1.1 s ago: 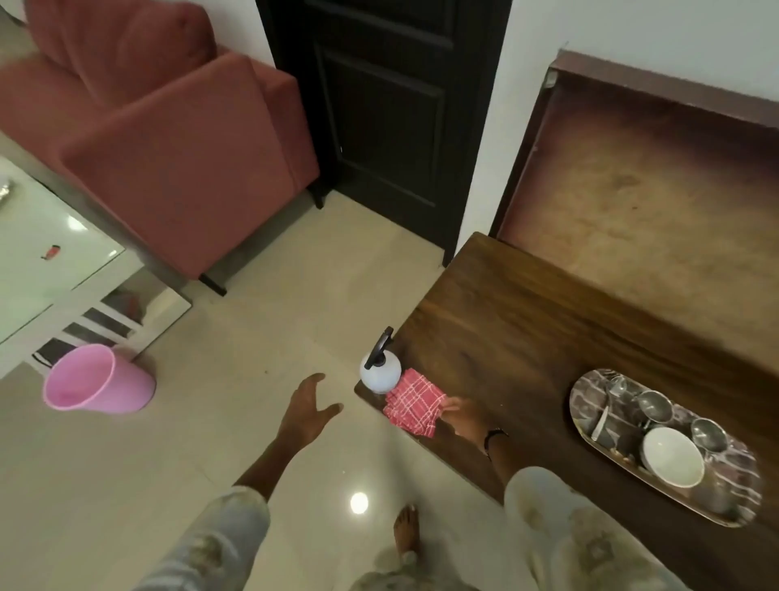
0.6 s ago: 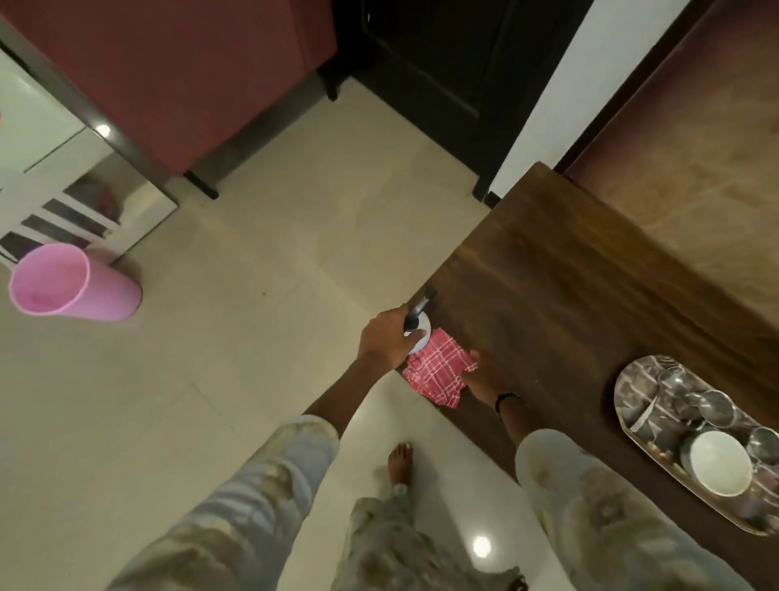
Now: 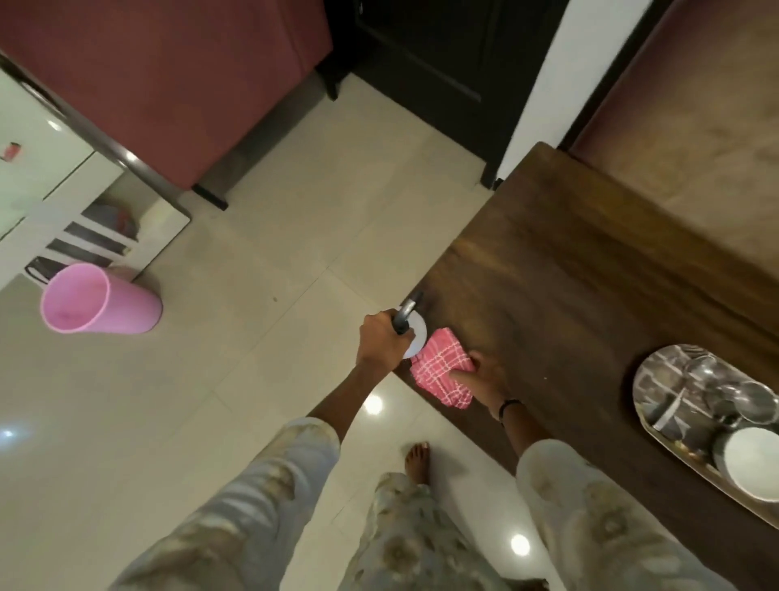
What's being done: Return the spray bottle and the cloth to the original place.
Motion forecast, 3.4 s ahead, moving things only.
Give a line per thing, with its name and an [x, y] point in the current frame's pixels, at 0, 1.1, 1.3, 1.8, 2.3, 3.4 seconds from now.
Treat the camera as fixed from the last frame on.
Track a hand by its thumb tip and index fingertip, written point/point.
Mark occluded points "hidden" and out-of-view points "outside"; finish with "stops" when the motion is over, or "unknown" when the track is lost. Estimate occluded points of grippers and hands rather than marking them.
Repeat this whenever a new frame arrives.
white spray bottle with black nozzle: [409, 330] outside outside outside outside outside
red checked cloth: [443, 367] outside outside outside outside outside
left hand: [411, 331]/[401, 327] outside outside outside outside outside
right hand: [448, 376]/[460, 367] outside outside outside outside outside

